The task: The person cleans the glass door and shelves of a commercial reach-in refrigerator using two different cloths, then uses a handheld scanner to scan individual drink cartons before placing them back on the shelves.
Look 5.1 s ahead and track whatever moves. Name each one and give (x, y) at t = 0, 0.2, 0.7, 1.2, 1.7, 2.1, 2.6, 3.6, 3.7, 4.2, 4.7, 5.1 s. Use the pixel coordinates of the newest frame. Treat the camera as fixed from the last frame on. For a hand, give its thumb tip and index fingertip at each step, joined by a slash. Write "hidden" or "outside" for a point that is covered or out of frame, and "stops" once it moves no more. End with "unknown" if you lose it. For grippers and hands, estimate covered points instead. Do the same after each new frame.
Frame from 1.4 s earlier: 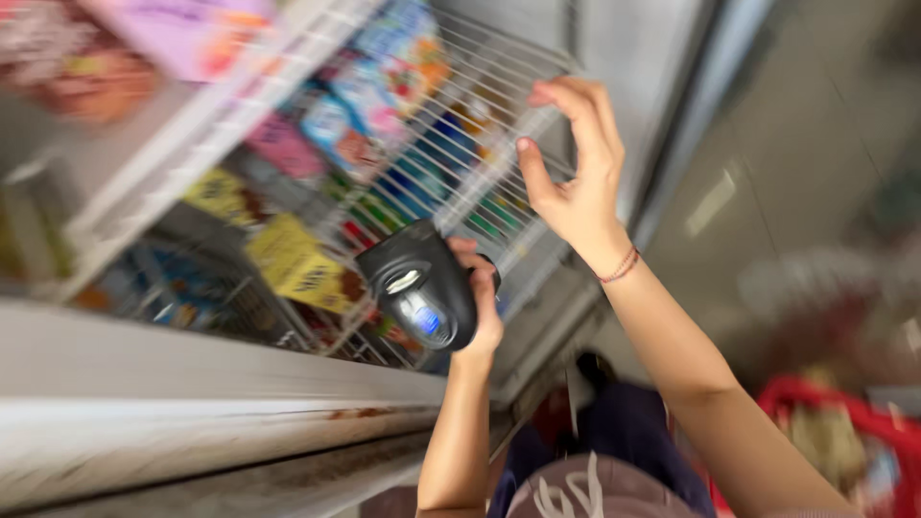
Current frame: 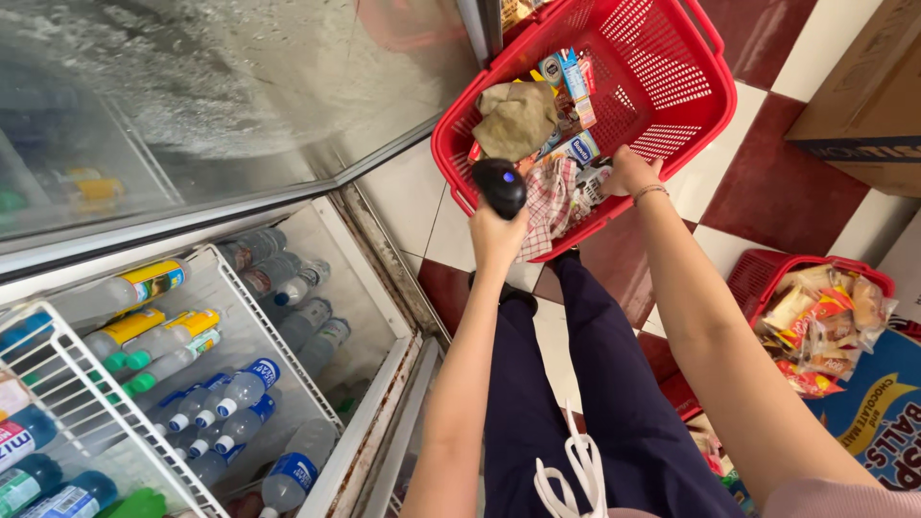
black handheld barcode scanner: (499, 187) (532, 164) (562, 159) (567, 172) stops
Cimory chocolate milk carton: (591, 186) (594, 189) (664, 147) (681, 183) (674, 190) (660, 233) (649, 261) (583, 336) (598, 342) (624, 273) (578, 278) (588, 359)
olive green cloth: (515, 119) (515, 119) (515, 119) (565, 98) (563, 134) (672, 377) outside hidden hidden outside outside hidden
left hand: (522, 205)/(505, 193) (544, 191)/(518, 171) (563, 197)/(542, 145) (581, 98)/(529, 77) (553, 150)/(534, 128) (662, 262)/(652, 205) (627, 404)/(599, 351) (458, 448)/(412, 334) (531, 405)/(488, 321) (595, 446)/(544, 386) (606, 399)/(551, 376) (528, 380)/(459, 315)
right hand: (607, 190)/(623, 165) (600, 196)/(623, 155) (666, 134)/(684, 114) (735, 135)/(681, 138) (721, 151)/(668, 148) (661, 210)/(648, 144) (710, 237)/(676, 125) (608, 331)/(542, 230) (597, 342)/(532, 255) (636, 295)/(571, 238) (618, 314)/(592, 156) (607, 352)/(533, 253)

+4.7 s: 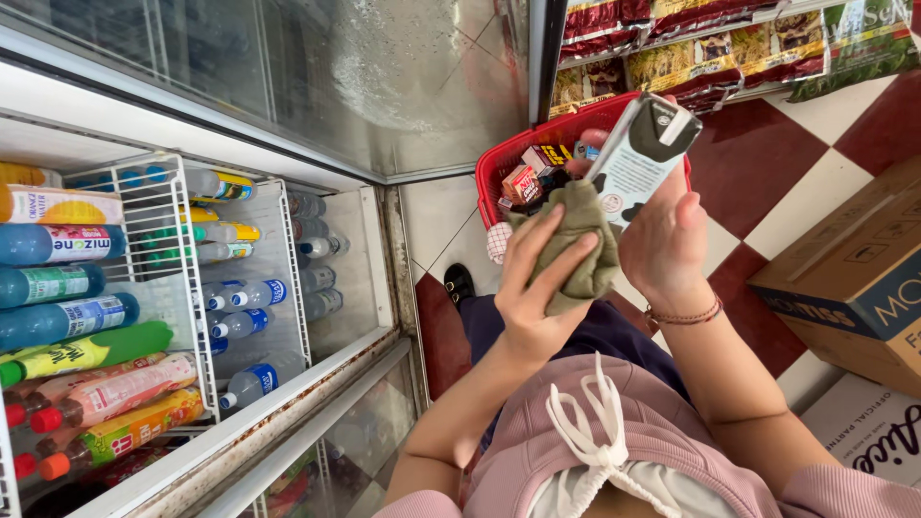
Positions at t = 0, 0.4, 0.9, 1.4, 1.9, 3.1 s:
Cimory chocolate milk carton: (633, 170) (606, 248) (632, 200) (587, 270) (638, 185) (604, 242)
olive green cloth: (576, 245) (573, 180) (582, 247) (560, 173) (565, 299) (554, 233)
left hand: (606, 283)/(589, 239) (589, 221)/(559, 159) (585, 279)/(580, 238) (595, 248)/(580, 173) (576, 360)/(586, 302) (569, 271)/(555, 201)
right hand: (667, 184)/(657, 102) (628, 236)/(581, 169) (650, 174)/(604, 110) (598, 201)/(556, 164) (735, 150)/(623, 147) (565, 257)/(575, 190)

